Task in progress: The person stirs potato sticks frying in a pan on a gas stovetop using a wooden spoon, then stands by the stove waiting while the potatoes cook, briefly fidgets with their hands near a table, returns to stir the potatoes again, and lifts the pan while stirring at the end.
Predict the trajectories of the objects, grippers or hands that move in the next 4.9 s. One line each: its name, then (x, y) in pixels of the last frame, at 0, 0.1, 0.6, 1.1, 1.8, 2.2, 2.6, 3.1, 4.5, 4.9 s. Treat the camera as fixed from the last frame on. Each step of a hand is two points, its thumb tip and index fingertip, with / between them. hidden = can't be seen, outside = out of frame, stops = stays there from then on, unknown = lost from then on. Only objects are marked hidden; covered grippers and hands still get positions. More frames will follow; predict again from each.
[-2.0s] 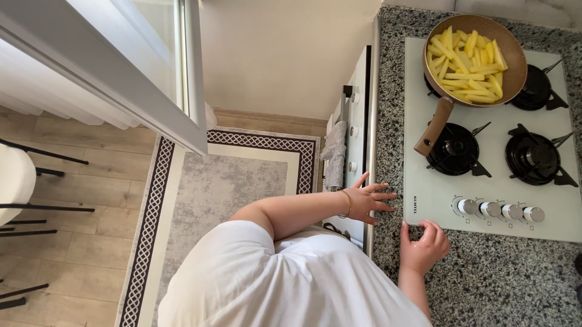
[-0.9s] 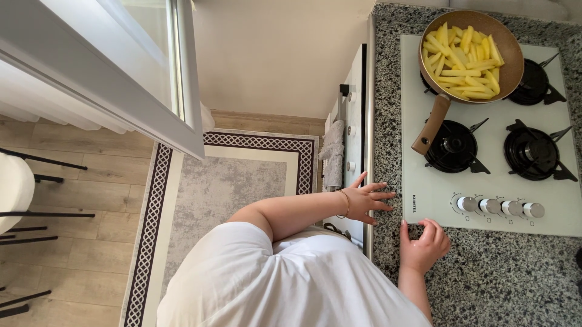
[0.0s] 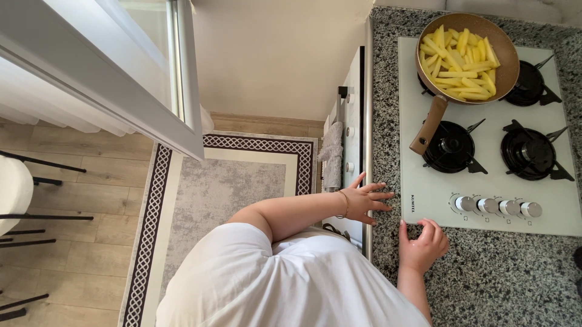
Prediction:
right hand: (402, 221)/(420, 224) (402, 221)/(420, 224) (401, 221)/(417, 224) (402, 221)/(416, 230) (337, 283)/(346, 286) outside outside outside outside outside

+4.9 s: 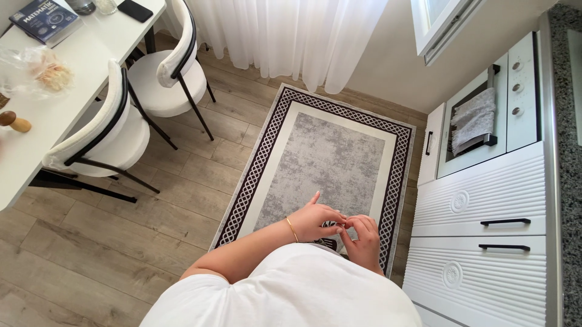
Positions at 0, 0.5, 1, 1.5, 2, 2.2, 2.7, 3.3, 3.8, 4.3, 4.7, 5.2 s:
left hand: (340, 231)/(344, 225) (341, 233)/(342, 230) (341, 233)/(341, 230) (342, 233)/(343, 229) (342, 232)/(343, 227) (336, 229)/(337, 224) (306, 220)/(308, 216) (253, 203)/(254, 198) (231, 182)/(230, 175) (227, 173)/(230, 168) (229, 145)/(233, 143) (231, 145)/(237, 145)
right hand: (338, 227)/(346, 226) (338, 229)/(346, 227) (337, 229)/(345, 227) (339, 229)/(347, 226) (340, 227)/(347, 225) (334, 224)/(340, 221) (306, 216)/(311, 211) (252, 200)/(254, 192) (228, 178)/(233, 171) (228, 171)/(233, 166) (228, 141)/(235, 139) (234, 148)/(239, 146)

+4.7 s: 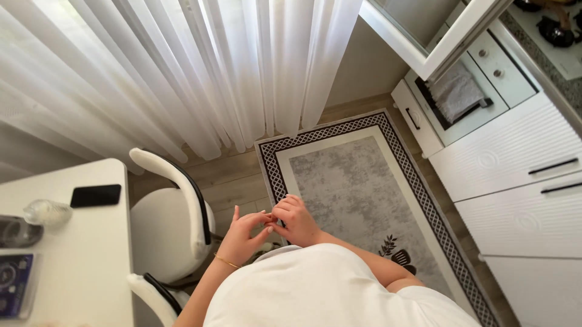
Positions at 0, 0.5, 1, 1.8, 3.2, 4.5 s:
left hand: (270, 230)/(270, 226) (271, 228)/(274, 224) (263, 227)/(265, 225) (235, 221)/(240, 218) (238, 226)/(241, 218) (242, 225)/(244, 218)
right hand: (268, 227)/(272, 222) (271, 228)/(275, 223) (263, 224)/(268, 220) (237, 218)/(240, 213) (237, 216)/(241, 213) (242, 216)/(246, 213)

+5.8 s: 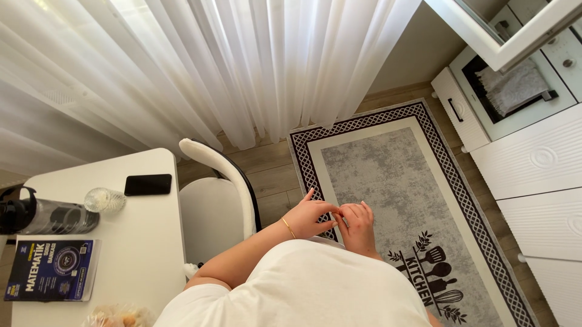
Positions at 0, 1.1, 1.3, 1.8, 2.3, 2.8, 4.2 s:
left hand: (335, 224)/(338, 216) (395, 229)/(397, 221) (416, 231)/(417, 225) (498, 253)/(497, 246) (553, 272)/(551, 265) outside/(578, 242) outside
right hand: (334, 214)/(338, 212) (393, 220)/(394, 218) (417, 223)/(418, 221) (502, 243)/(504, 243) (558, 264)/(559, 264) (572, 236)/(575, 236) outside

